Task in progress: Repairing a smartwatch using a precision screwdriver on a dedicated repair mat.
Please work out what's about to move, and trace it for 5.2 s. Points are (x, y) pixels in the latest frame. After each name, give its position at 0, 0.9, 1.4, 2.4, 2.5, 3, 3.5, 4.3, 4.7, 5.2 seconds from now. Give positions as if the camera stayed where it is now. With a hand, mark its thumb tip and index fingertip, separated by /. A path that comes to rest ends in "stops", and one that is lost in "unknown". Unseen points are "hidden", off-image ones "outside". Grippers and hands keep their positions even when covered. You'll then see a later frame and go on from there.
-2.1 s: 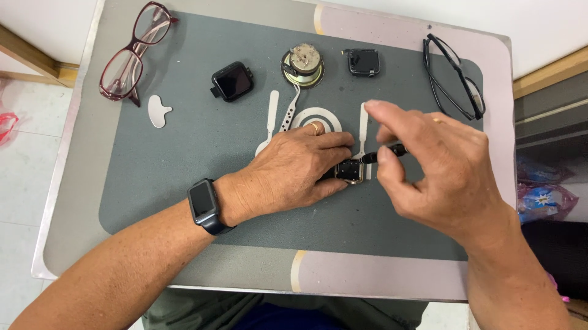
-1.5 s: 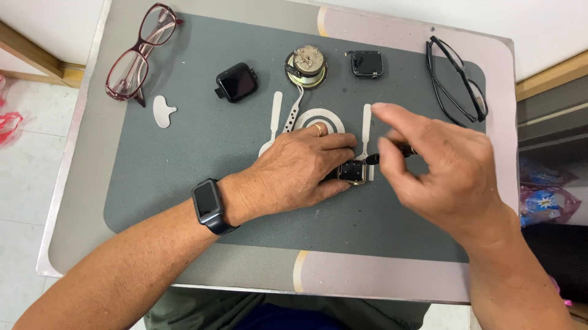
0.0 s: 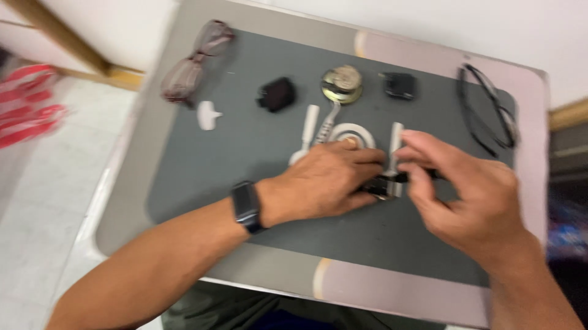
black precision screwdriver: (418, 175) (430, 169) (429, 168) (431, 164) (432, 164) (428, 165) (431, 162) (439, 163) (432, 174) (427, 176)
left hand: (377, 199)/(379, 175) (373, 197)/(375, 175) (373, 198)/(376, 176) (373, 198)/(374, 176) (374, 198)/(375, 176) (375, 198)/(375, 176) (373, 198)/(377, 174) (370, 202)/(369, 182) stops
right hand: (423, 161)/(416, 131) (412, 158)/(419, 124) (411, 152)/(416, 128) (427, 147)/(423, 128) (428, 147)/(422, 128) (424, 162)/(416, 128) (413, 157)/(423, 120) (427, 158)/(429, 127) (416, 161)/(419, 141) (412, 164)/(413, 147)

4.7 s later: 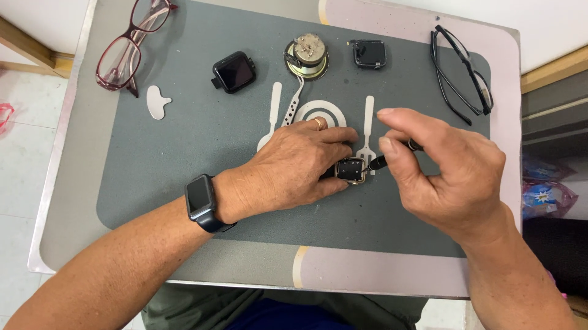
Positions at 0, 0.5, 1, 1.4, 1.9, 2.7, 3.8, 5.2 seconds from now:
black precision screwdriver: (404, 149) (398, 152) (394, 152) (406, 156) (404, 159) (394, 160) (448, 151) outside
left hand: (345, 186)/(341, 164) (345, 186)/(340, 164) (344, 185)/(340, 164) (345, 185)/(339, 165) (344, 185)/(341, 162) (345, 184)/(338, 164) (347, 184)/(344, 163) outside
right hand: (387, 137)/(389, 115) (383, 140)/(382, 122) (383, 150)/(376, 121) (376, 151)/(393, 140) (377, 143)/(393, 141) (364, 148)/(378, 139) (406, 143)/(426, 125) outside

